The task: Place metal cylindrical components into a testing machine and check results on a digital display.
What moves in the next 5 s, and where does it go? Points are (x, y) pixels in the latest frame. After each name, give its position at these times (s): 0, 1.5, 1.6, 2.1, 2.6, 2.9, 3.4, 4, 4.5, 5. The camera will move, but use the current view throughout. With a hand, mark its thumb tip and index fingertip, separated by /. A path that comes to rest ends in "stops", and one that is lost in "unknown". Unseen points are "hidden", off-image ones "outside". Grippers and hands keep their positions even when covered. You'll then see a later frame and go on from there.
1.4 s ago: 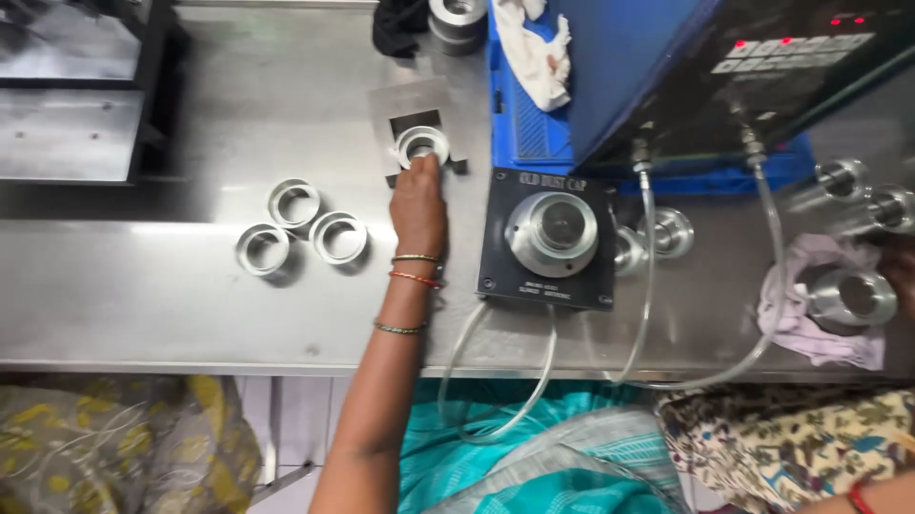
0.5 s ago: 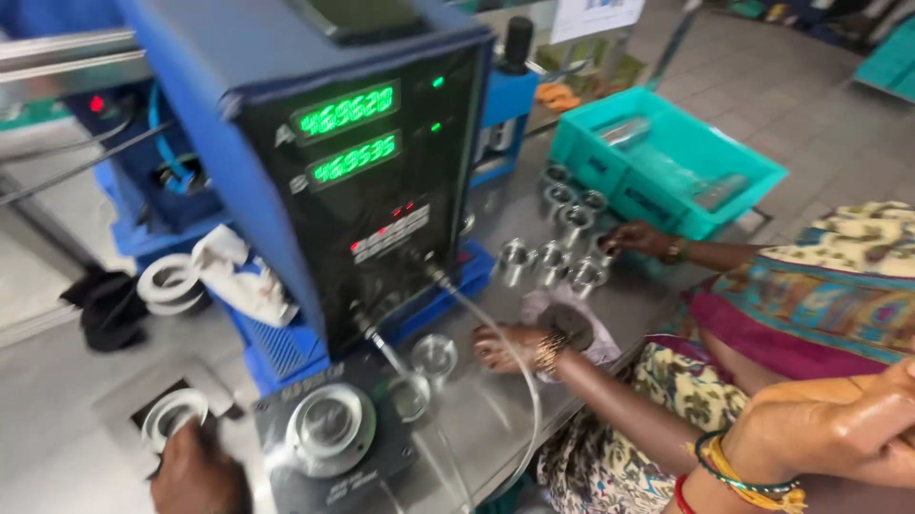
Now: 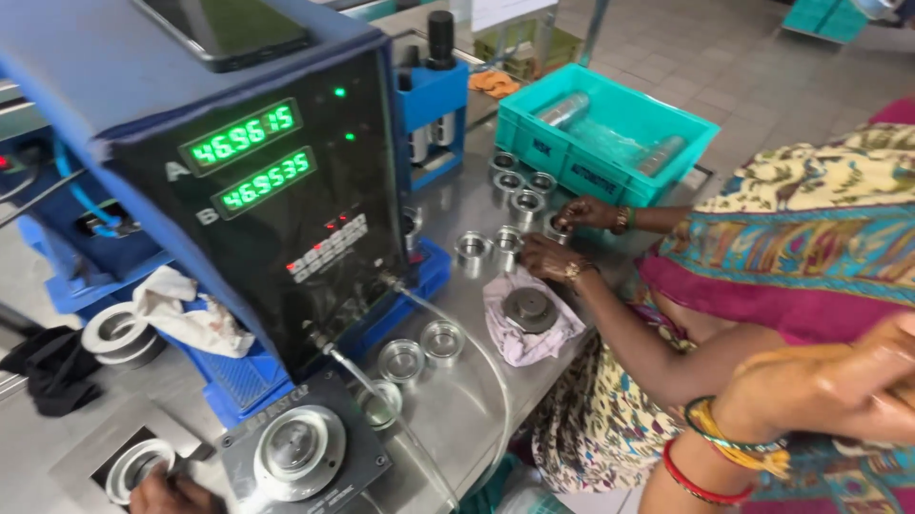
metal cylindrical cup: (140, 470) (140, 468) (137, 471) (115, 508) (94, 506) (95, 501) outside outside outside outside
metal cylindrical cup: (377, 404) (377, 404) (377, 404) (377, 404) (374, 415) (409, 434) (421, 452) (448, 400) (409, 369) (415, 377)
left hand: (182, 477)/(169, 468) (180, 481)/(159, 461) (177, 484)/(156, 464) (166, 502)/(148, 481) (162, 492)/(142, 476) (164, 485)/(143, 473) (159, 477)/(146, 487) outside (321, 471)/(226, 450) (324, 479)/(240, 428)
right hand: (889, 330)/(883, 344) (518, 282)/(521, 253) (522, 269)/(526, 243) (416, 318)/(412, 296) (372, 429)/(370, 386) (409, 425)/(383, 392) (403, 475)/(417, 409) (419, 428)/(438, 383) (379, 400)/(386, 358) (383, 407)/(388, 358)

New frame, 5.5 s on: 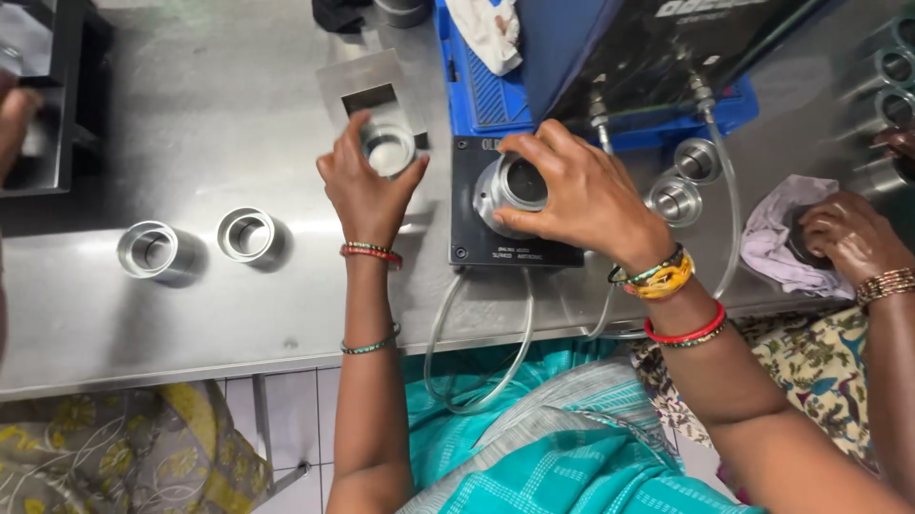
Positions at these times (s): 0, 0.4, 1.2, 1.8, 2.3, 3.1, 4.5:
metal cylindrical cup: (385, 148) (387, 160) (376, 134) (302, 222) stops
metal cylindrical cup: (523, 180) (518, 181) (512, 176) (529, 183) (528, 175) (525, 186) (542, 176)
metal cylindrical cup: (670, 270) (670, 270) (670, 270) (670, 270) (670, 270) (670, 270) (652, 257)
left hand: (429, 160)/(371, 112) (414, 188)/(391, 158) (415, 150)/(389, 144) (466, 163)/(450, 145) (525, 163)/(513, 152) (515, 169)/(502, 138) (565, 213)/(521, 132)
right hand: (501, 218)/(510, 143) (486, 206)/(507, 142) (482, 202)/(502, 136) (497, 217)/(519, 136) (503, 213)/(527, 134) (515, 231)/(530, 149) (620, 270)/(660, 229)

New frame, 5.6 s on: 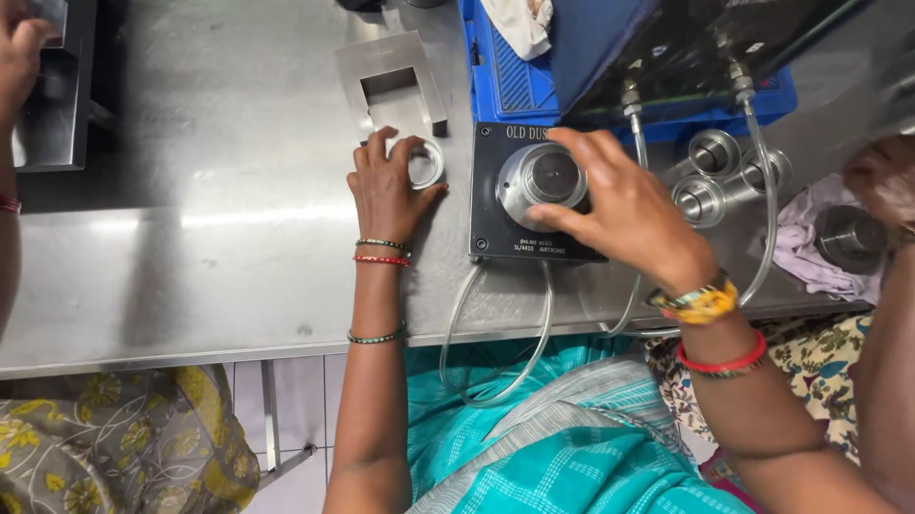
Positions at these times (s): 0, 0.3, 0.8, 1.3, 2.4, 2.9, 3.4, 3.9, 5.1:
metal cylindrical cup: (417, 161) (398, 122) (397, 118) (399, 110) (254, 210) stops
metal cylindrical cup: (552, 176) (545, 186) (545, 186) (545, 186) (545, 186) (551, 178) (408, 145) (404, 130) (317, 211)
metal cylindrical cup: (629, 231) (629, 231) (630, 238) (630, 263) (579, 174) (672, 160) (559, 170) (543, 175) (534, 178)
left hand: (442, 189)/(417, 145) (407, 154)/(402, 134) (424, 154)/(401, 134) (431, 137)/(400, 123) (422, 202)/(415, 167) (574, 220)/(559, 116) (439, 169)/(394, 104) (419, 163)/(410, 140) (414, 189)/(404, 158)
right hand: (535, 214)/(558, 134) (661, 188)/(675, 152) (647, 267)/(656, 243) (613, 284)/(654, 227) (547, 200)/(590, 130) (636, 176)/(692, 117) (527, 208)/(550, 130) (510, 190)/(543, 132) (504, 200)/(533, 134)

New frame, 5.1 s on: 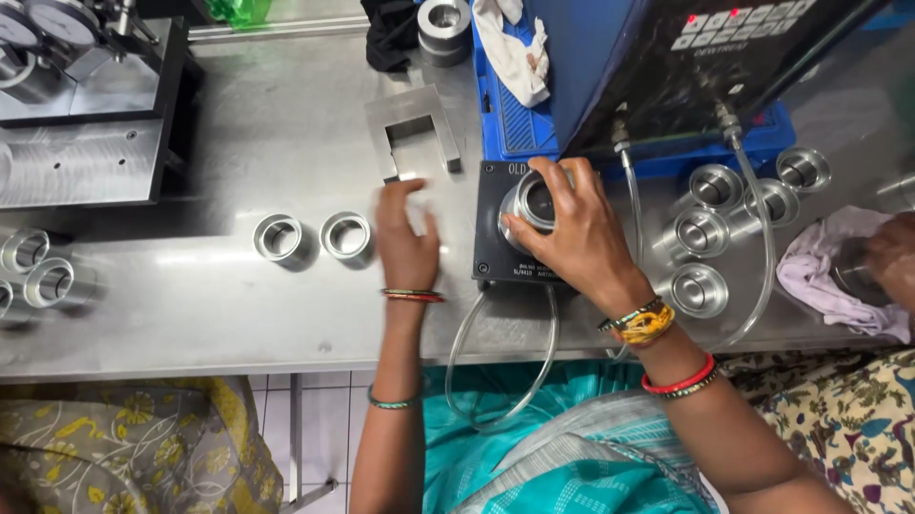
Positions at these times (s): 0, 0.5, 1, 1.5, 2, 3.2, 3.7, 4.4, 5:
metal cylindrical cup: (540, 200) (548, 201) (549, 210) (573, 207) (569, 200) (525, 139) (445, 205) (420, 147) (414, 140)
metal cylindrical cup: (698, 290) (698, 290) (698, 290) (693, 285) (664, 290) (629, 201) (552, 209) (551, 211) (551, 197)
left hand: (434, 212)/(425, 185) (543, 188)/(541, 171) (543, 203)/(526, 174) (584, 236)/(574, 165) (600, 235)/(561, 151) (559, 181)/(517, 98) (467, 228)/(440, 176) (423, 184)/(431, 168) (445, 176)/(428, 154)
right hand: (511, 219)/(534, 160) (522, 224)/(547, 159) (553, 247)/(576, 182) (659, 303)/(703, 255) (632, 312)/(662, 254) (595, 222)/(633, 158) (521, 232)/(548, 173) (517, 232)/(549, 172) (543, 247)/(579, 162)

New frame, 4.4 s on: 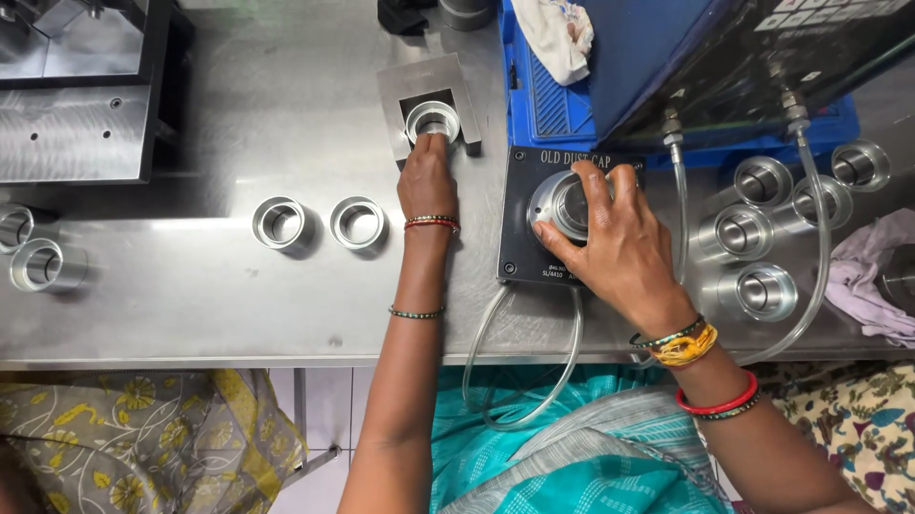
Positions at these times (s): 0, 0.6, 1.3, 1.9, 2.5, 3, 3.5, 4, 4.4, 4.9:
metal cylindrical cup: (357, 223) (357, 223) (365, 211) (307, 248) stops
metal cylindrical cup: (432, 124) (424, 115) (430, 163) (308, 179) stops
metal cylindrical cup: (575, 204) (575, 188) (575, 188) (575, 188) (585, 195) (586, 191) (611, 140) (458, 179) (449, 147) (434, 116)
metal cylindrical cup: (765, 291) (765, 291) (765, 291) (751, 284) (697, 288) (693, 278) (759, 250) (592, 181) (580, 182) (579, 185)
left hand: (432, 165)/(442, 148) (456, 156)/(438, 131) (461, 179)/(425, 174) (484, 170)/(467, 147) (623, 225)/(611, 142) (631, 225)/(591, 137) (639, 200)/(634, 80) (488, 209)/(456, 144) (456, 177)/(451, 147) (440, 154)/(446, 130)
right hand: (540, 228)/(580, 163) (572, 250)/(620, 157) (641, 282)/(646, 221) (745, 261)/(756, 236) (664, 297)/(714, 258) (659, 283)/(717, 241) (735, 259)/(744, 215) (559, 212)/(593, 140) (548, 198)/(584, 142) (546, 199)/(583, 142)

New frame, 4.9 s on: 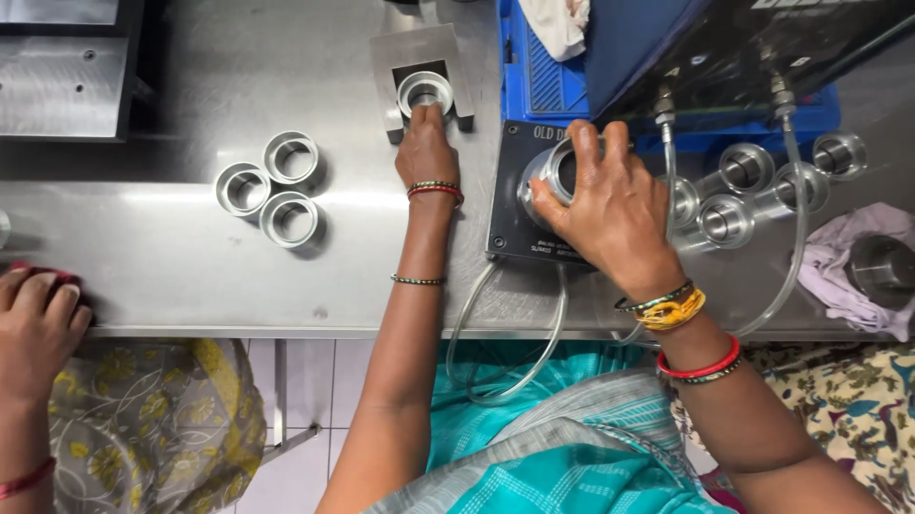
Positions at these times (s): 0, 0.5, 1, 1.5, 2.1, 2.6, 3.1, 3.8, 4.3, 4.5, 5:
metal cylindrical cup: (425, 96) (423, 99) (369, 173) (338, 186) stops
metal cylindrical cup: (568, 170) (571, 168) (572, 161) (570, 172) (560, 172) (560, 177) (587, 188) (608, 174) (607, 171) (595, 180) (546, 86)
metal cylindrical cup: (725, 220) (725, 220) (725, 220) (725, 220) (725, 220) (725, 220) (725, 220) (673, 262) (663, 263) (698, 256) (654, 186)
left hand: (430, 135)/(437, 110) (463, 126)/(434, 115) (412, 186)/(396, 161) (567, 155)/(561, 136) (561, 163)/(552, 143) (563, 160)/(552, 144) (564, 162)/(556, 147) (626, 189)/(587, 109) (618, 216)/(581, 109) (613, 222)/(573, 120) (572, 142)/(542, 38)
right hand: (535, 184)/(574, 126) (533, 183)/(572, 124) (534, 176)/(573, 123) (545, 197)/(586, 127) (556, 189)/(563, 134) (555, 191)/(564, 142) (590, 221)/(614, 160) (651, 280)/(673, 255) (633, 268)/(684, 234) (666, 257)/(715, 228) (614, 217)/(697, 115)

